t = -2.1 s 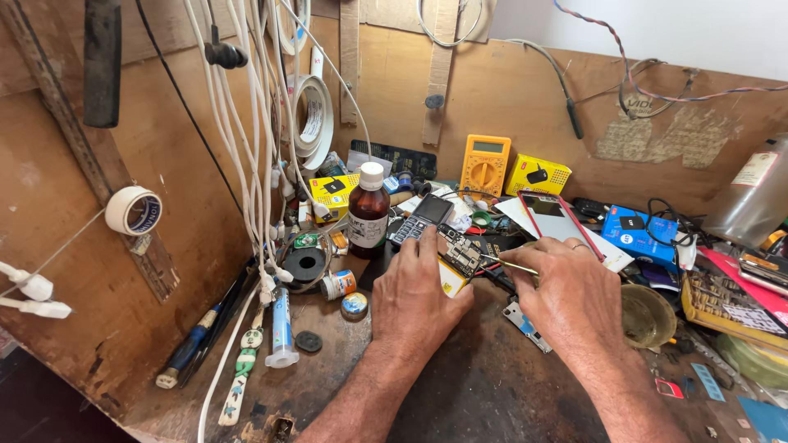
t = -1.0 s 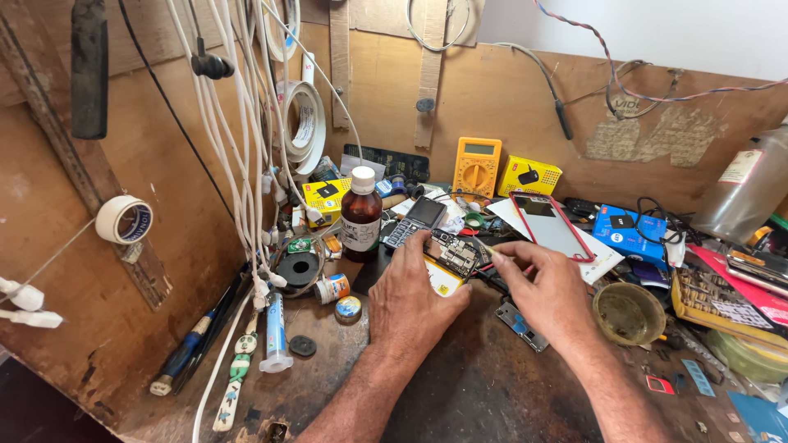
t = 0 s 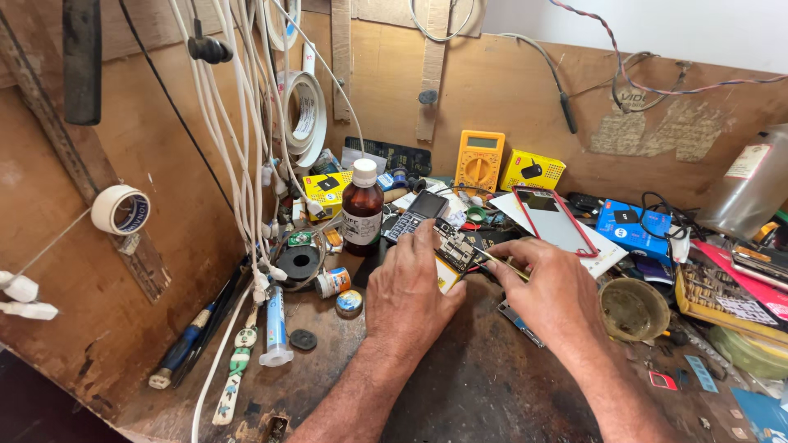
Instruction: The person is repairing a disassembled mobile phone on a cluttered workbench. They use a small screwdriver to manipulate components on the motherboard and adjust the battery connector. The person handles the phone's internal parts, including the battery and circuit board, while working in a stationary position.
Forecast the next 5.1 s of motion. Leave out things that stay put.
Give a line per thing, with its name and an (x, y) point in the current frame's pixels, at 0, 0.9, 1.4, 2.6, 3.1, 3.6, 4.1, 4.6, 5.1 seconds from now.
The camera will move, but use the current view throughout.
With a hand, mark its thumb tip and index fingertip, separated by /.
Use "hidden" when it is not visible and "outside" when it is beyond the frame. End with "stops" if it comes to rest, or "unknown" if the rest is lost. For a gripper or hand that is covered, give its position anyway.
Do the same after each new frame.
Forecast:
small brass screwdriver: (507, 265) (494, 243) (509, 240) (528, 244) (571, 238) (502, 257) (516, 250) stops
opened phone chassis with yellow-edged battery: (441, 268) (442, 272) (451, 263) (457, 264) (456, 266) (453, 266) stops
phone motherboard: (454, 246) (448, 269) (458, 264) (459, 272) (458, 275) (457, 279) (463, 261) stops
left hand: (461, 288)/(428, 223) (472, 284)/(422, 232) (484, 286)/(434, 221) (490, 296)/(429, 214) (481, 297)/(434, 211) (476, 294)/(438, 211) (474, 299)/(431, 216) (478, 297)/(436, 234) (477, 297)/(435, 237)
right hand: (491, 266)/(495, 253) (496, 253)/(497, 257) (500, 242)/(493, 257) (508, 246)/(508, 254) (528, 227)/(529, 236) (465, 270)/(471, 272) (482, 259)/(487, 271) stops

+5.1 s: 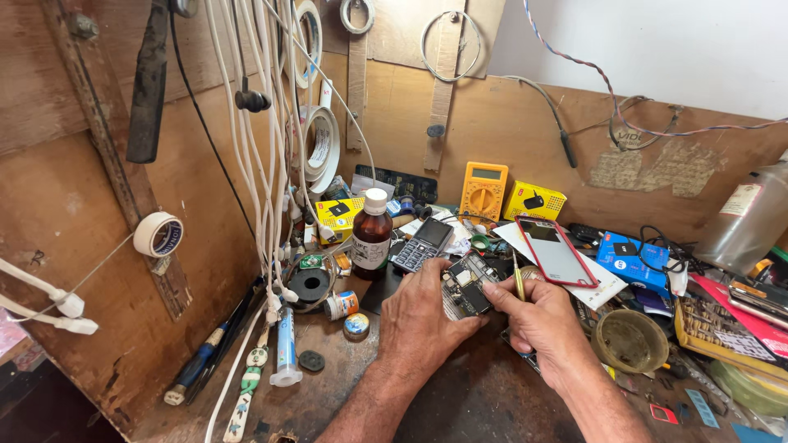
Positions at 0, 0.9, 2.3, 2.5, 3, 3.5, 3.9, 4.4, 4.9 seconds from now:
small brass screwdriver: (518, 281) (525, 281) (516, 283) (515, 278) (546, 258) (531, 277) (530, 276) (527, 277) (535, 276)
right hand: (490, 287)/(494, 297) (489, 286)/(492, 299) (488, 289)/(491, 299) (494, 282)/(490, 293) (532, 258)/(513, 273) (499, 274)/(504, 281) (498, 275)/(505, 277) (497, 276)/(506, 279) (505, 274)/(512, 280)

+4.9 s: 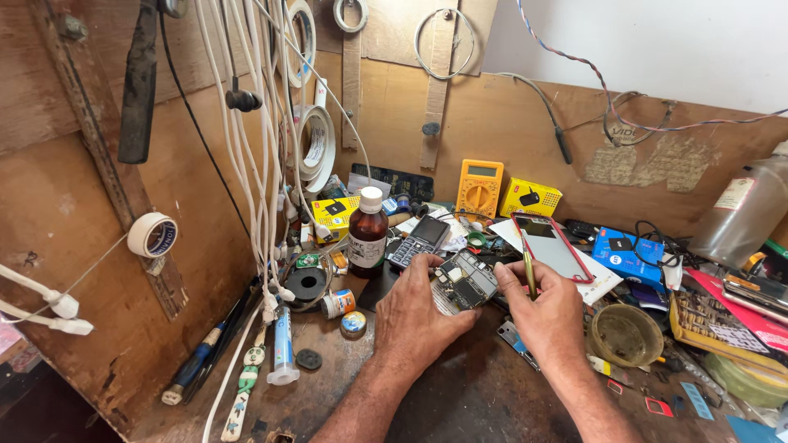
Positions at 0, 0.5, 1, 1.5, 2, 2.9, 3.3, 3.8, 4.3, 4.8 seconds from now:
small brass screwdriver: (529, 272) (529, 272) (528, 269) (503, 281) (541, 267) (514, 278) (498, 287) (505, 281) (511, 275) (496, 289)
opened phone chassis with yellow-edged battery: (454, 292) (456, 290) (458, 290) (420, 264) (454, 306) (458, 310) (456, 311) (448, 321) stops
phone motherboard: (461, 287) (460, 285) (459, 285) (421, 258) (461, 304) (462, 297) (464, 289) (464, 301) (465, 292) (449, 284)
left hand: (475, 315)/(437, 263) (475, 315)/(437, 261) (474, 321)/(437, 258) (445, 279)/(392, 242) (466, 332)/(438, 277) (473, 318)/(440, 260) (475, 314)/(449, 245) (462, 298)/(444, 247) (465, 285)/(458, 274) (444, 277)/(436, 268)
right hand: (500, 270)/(507, 276) (499, 272)/(505, 277) (500, 269)/(507, 275) (484, 290)/(489, 284) (515, 267)/(522, 274) (491, 280)/(502, 282) (464, 299)/(473, 288) (481, 288)/(482, 282) (486, 287)/(480, 286) (466, 303)/(472, 313)

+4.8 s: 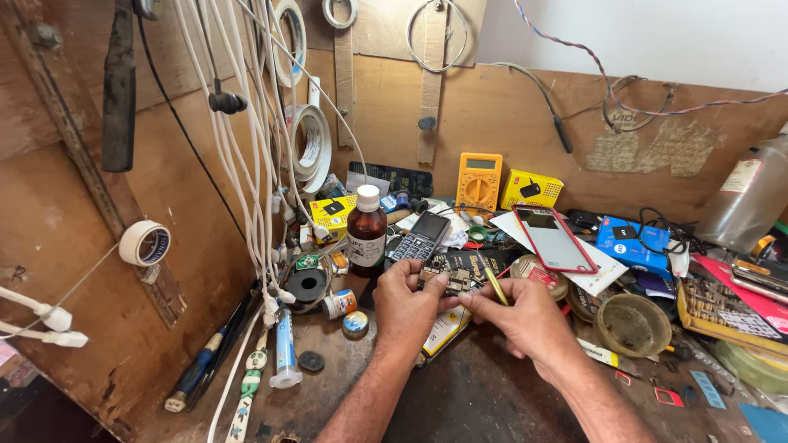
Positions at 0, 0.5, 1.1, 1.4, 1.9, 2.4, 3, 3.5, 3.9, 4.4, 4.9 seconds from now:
small brass screwdriver: (495, 284) (493, 285) (514, 268) (521, 264) (567, 254) (580, 252) (524, 259) (521, 261) (522, 264) stops
opened phone chassis with yellow-edged battery: (441, 325) (441, 325) (441, 325) (441, 325) (453, 310) (466, 263) (453, 274) stops
phone motherboard: (448, 282) (447, 283) (432, 257) (473, 265) (522, 249) (534, 243) (476, 254) (442, 327) (468, 355) (478, 355) (486, 359)
left hand: (442, 275)/(434, 266) (444, 277)/(436, 267) (424, 262)/(421, 240) (465, 289)/(435, 245) (459, 338)/(433, 265) (482, 282)/(450, 227) (458, 252)/(453, 247) (435, 328)/(438, 312) (452, 390)/(464, 319) (490, 390)/(464, 300) (465, 359)/(476, 336)
right hand: (466, 300)/(472, 309) (464, 303)/(474, 308) (485, 272)/(482, 279) (488, 273)/(492, 278) (532, 254)/(533, 264) (543, 247)/(545, 258) (498, 273)/(497, 279) (501, 263)/(491, 282) (500, 268)/(494, 285) (498, 269)/(492, 284) (494, 273)/(492, 287)

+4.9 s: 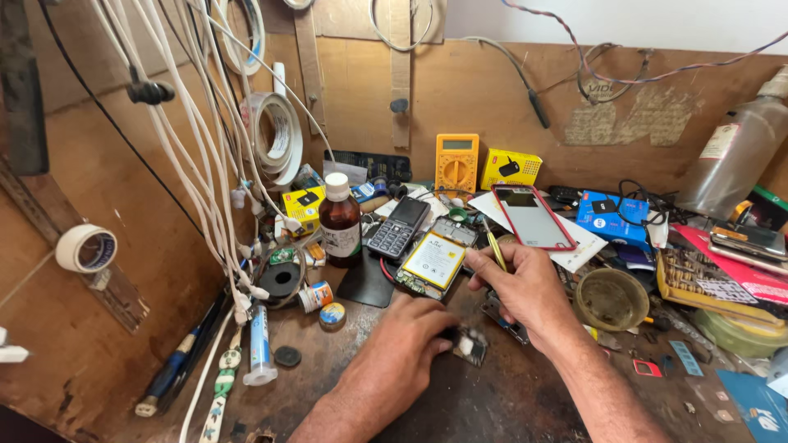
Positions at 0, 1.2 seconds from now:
small brass screwdriver: (495, 249) (516, 283)
phone motherboard: (465, 345) (440, 328)
left hand: (444, 347)/(454, 322) (422, 335)/(420, 299)
right hand: (471, 256)/(471, 270) (493, 308)/(518, 275)

